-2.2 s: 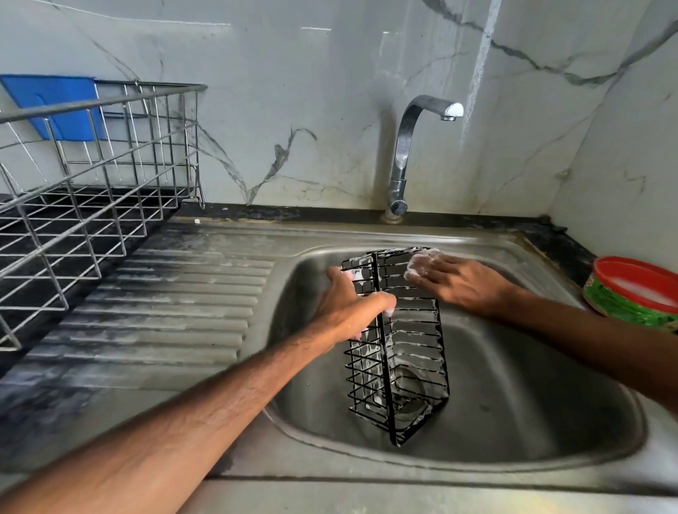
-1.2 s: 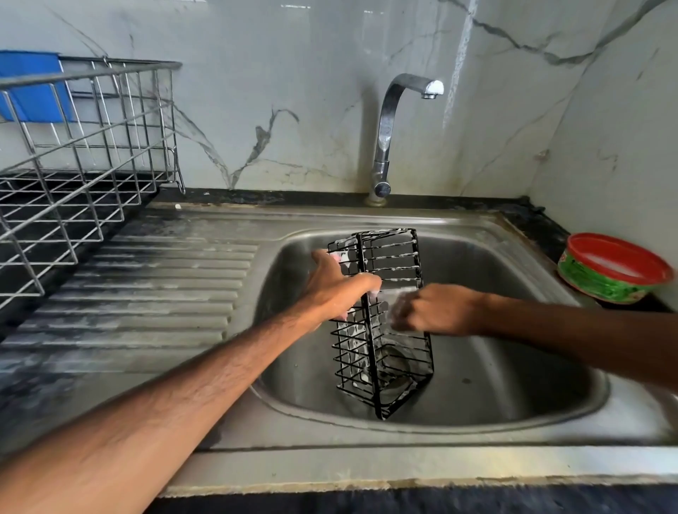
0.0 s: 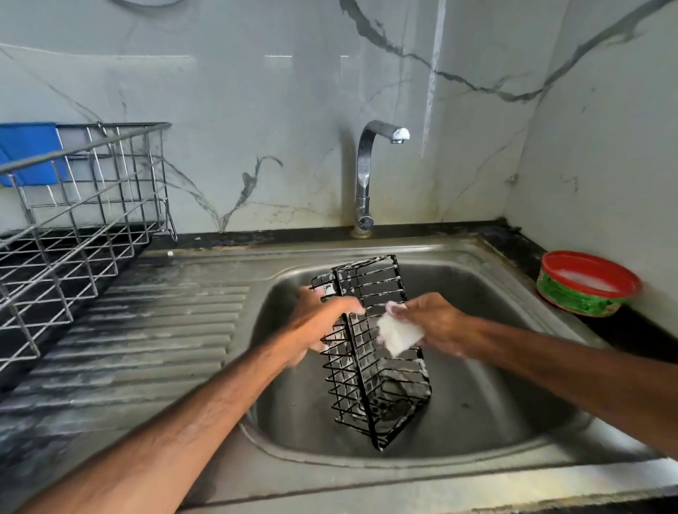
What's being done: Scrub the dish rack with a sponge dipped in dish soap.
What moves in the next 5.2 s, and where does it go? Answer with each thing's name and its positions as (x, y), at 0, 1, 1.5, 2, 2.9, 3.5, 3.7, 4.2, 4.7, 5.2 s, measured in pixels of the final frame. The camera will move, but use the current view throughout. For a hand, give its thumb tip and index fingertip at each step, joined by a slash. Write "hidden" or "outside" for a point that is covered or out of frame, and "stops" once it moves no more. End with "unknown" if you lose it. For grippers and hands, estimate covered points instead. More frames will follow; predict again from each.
small black wire dish rack: (373, 352) (393, 334) (412, 327) (396, 335) (392, 330) (391, 329) (393, 335) (389, 331) stops
white sponge: (398, 331) (391, 314) (399, 276) (360, 303) (338, 346) (363, 363) (349, 346) (394, 391) (396, 394) (395, 388)
left hand: (367, 305)/(330, 290) (377, 295)/(340, 273) (370, 336)/(349, 297) (363, 279)/(360, 291) (350, 284)/(343, 293) (349, 286)/(331, 281) (356, 280)/(344, 293) (351, 279)/(337, 284) (349, 277)/(334, 286) (356, 279)/(335, 282)
right hand: (385, 314)/(389, 323) (395, 316)/(393, 317) (409, 281)/(403, 267) (370, 305)/(358, 297) (365, 344)/(345, 346) (370, 363)/(379, 377) (349, 339)/(348, 345) (404, 385)/(407, 388) (403, 385)/(399, 387) (401, 376)/(405, 379)

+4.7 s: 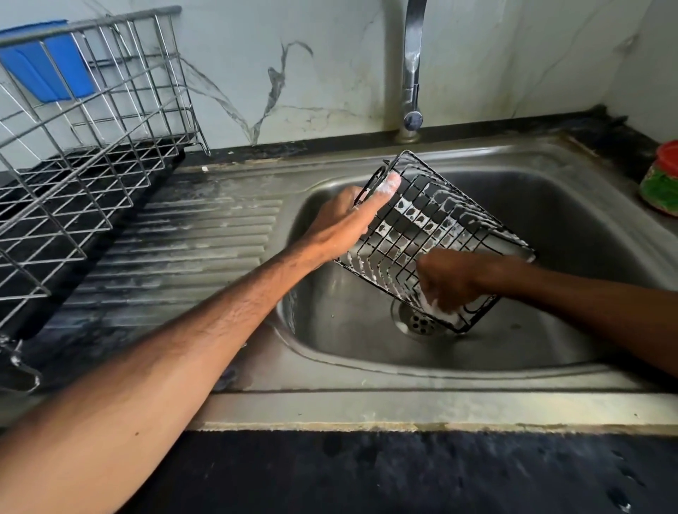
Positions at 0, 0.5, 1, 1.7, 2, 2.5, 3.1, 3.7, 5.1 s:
small black wire dish rack: (432, 242) (431, 239) (429, 236) (404, 227) (411, 229) (413, 227) (416, 229) (409, 238) (430, 223)
white sponge: (439, 311) (438, 306) (418, 293) (441, 297) (447, 286) (445, 289) (427, 268) (447, 265) (475, 176)
left hand: (389, 181)/(373, 196) (397, 183)/(374, 191) (399, 169)/(369, 192) (392, 158)/(356, 209) (401, 162)/(359, 217) (400, 161)/(356, 213) (399, 161)/(353, 207) (396, 175)/(363, 227) (405, 163)/(373, 200)
right hand: (446, 302)/(443, 305) (445, 294)/(450, 297) (436, 295)/(424, 295) (469, 298)/(461, 300) (457, 276)/(453, 277) (458, 283)/(458, 285) (432, 260)/(424, 257) (454, 246)/(445, 242) (480, 198)/(483, 178)

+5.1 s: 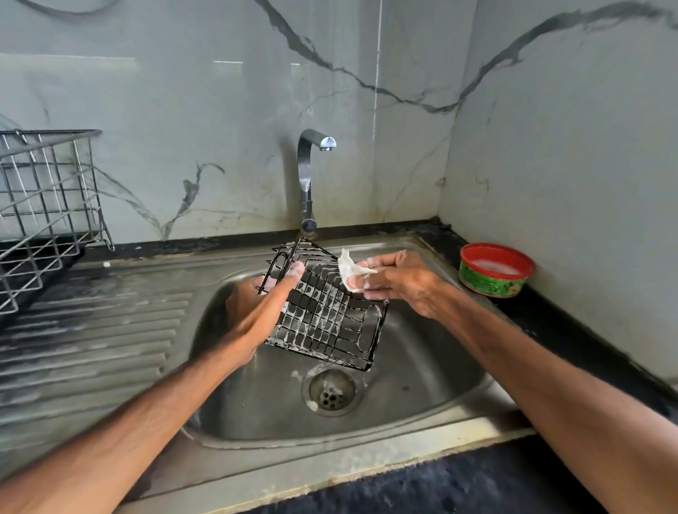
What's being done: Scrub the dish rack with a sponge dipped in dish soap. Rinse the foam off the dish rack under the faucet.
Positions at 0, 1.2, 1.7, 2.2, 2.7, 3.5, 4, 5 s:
small black wire dish rack: (323, 307) (330, 307) (327, 313) (323, 310) (313, 290) (333, 264) (317, 283) (331, 259)
white sponge: (352, 270) (484, 260) (487, 263) stops
left hand: (297, 263)/(277, 290) (303, 266)/(281, 288) (304, 267)/(269, 272) (300, 262)/(266, 276) (309, 266)/(280, 262) (307, 278)/(290, 240) (260, 234)/(285, 188) (309, 241)/(326, 251)
right hand: (356, 287)/(359, 270) (497, 266)/(498, 251) (476, 258)/(477, 257) (451, 233)/(447, 233) (344, 257)/(328, 258) (340, 244)/(367, 263) (329, 259)/(369, 276) (343, 234)/(345, 250)

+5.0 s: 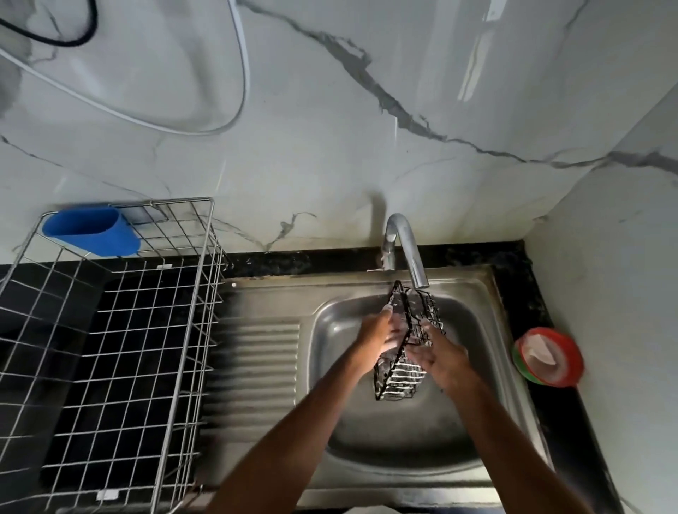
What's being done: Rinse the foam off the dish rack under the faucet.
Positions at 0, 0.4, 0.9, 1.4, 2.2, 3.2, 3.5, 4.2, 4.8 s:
small black wire dish rack: (406, 344) (407, 342) (398, 336) (395, 329) (409, 321) (407, 329) (403, 335) stops
left hand: (390, 313)/(402, 323) (407, 309)/(409, 307) (403, 296)/(392, 300) (386, 286)/(390, 289) (381, 305)/(388, 293) (408, 303)/(402, 307) (411, 296)/(409, 299) (395, 289)/(400, 297) (385, 296)/(396, 313)
right hand: (420, 328)/(418, 339) (435, 337)/(412, 337) (423, 308)/(427, 330) (409, 317)/(407, 315) (430, 321)/(430, 320) (432, 321)/(430, 325) (423, 323)/(422, 324) (421, 314)/(417, 322) (418, 313)/(421, 319)

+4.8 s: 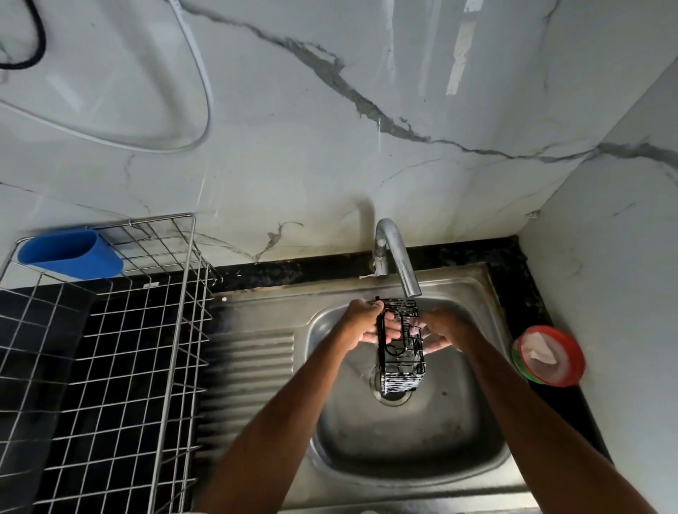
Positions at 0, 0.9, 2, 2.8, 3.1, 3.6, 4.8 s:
small black wire dish rack: (400, 347) (382, 358) (385, 346) (378, 345) (379, 341) (384, 345) (385, 345)
left hand: (379, 303)/(391, 320) (370, 302)/(379, 315) (370, 300)/(381, 306) (354, 292)/(365, 305) (352, 292)/(363, 303) (362, 300)/(374, 307) (359, 290)/(374, 312)
right hand: (413, 319)/(416, 325) (404, 297)/(399, 314) (393, 329)/(399, 301) (361, 323)/(376, 289) (361, 319)/(372, 286) (379, 341)/(390, 303) (371, 339)/(384, 304)

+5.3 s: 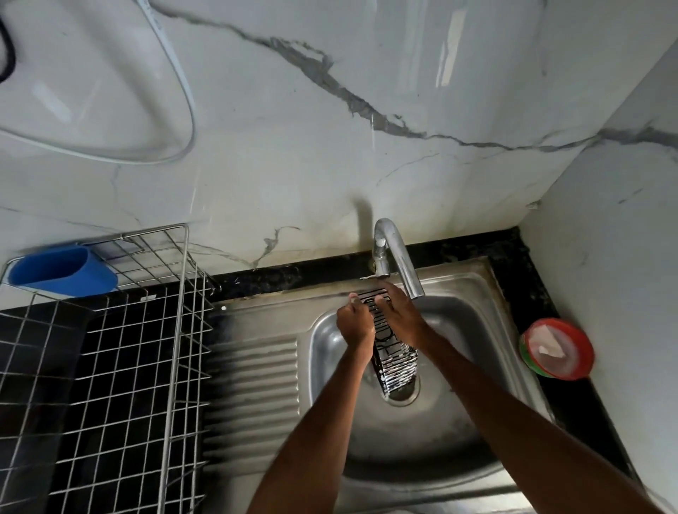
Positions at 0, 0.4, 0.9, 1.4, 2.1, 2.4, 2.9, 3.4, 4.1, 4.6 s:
small black wire dish rack: (389, 342) (390, 339) (381, 330) (363, 325) (363, 327) (365, 329) (370, 331) (376, 332) (407, 358) (393, 334)
left hand: (351, 294)/(371, 317) (353, 302)/(372, 309) (393, 326)/(404, 330) (369, 311)/(387, 310) (373, 309)/(393, 307) (380, 312)/(391, 313) (364, 315)/(383, 313) (415, 324)/(414, 315) (416, 295)/(419, 318) (413, 294)/(397, 309)
right hand: (378, 298)/(374, 287) (402, 329)/(408, 314) (406, 315)/(396, 306) (388, 343)/(393, 309) (370, 304)/(380, 291) (381, 335)/(395, 308) (400, 306)/(390, 309) (411, 317)/(407, 317) (400, 336)/(393, 322) (385, 328)/(391, 297)

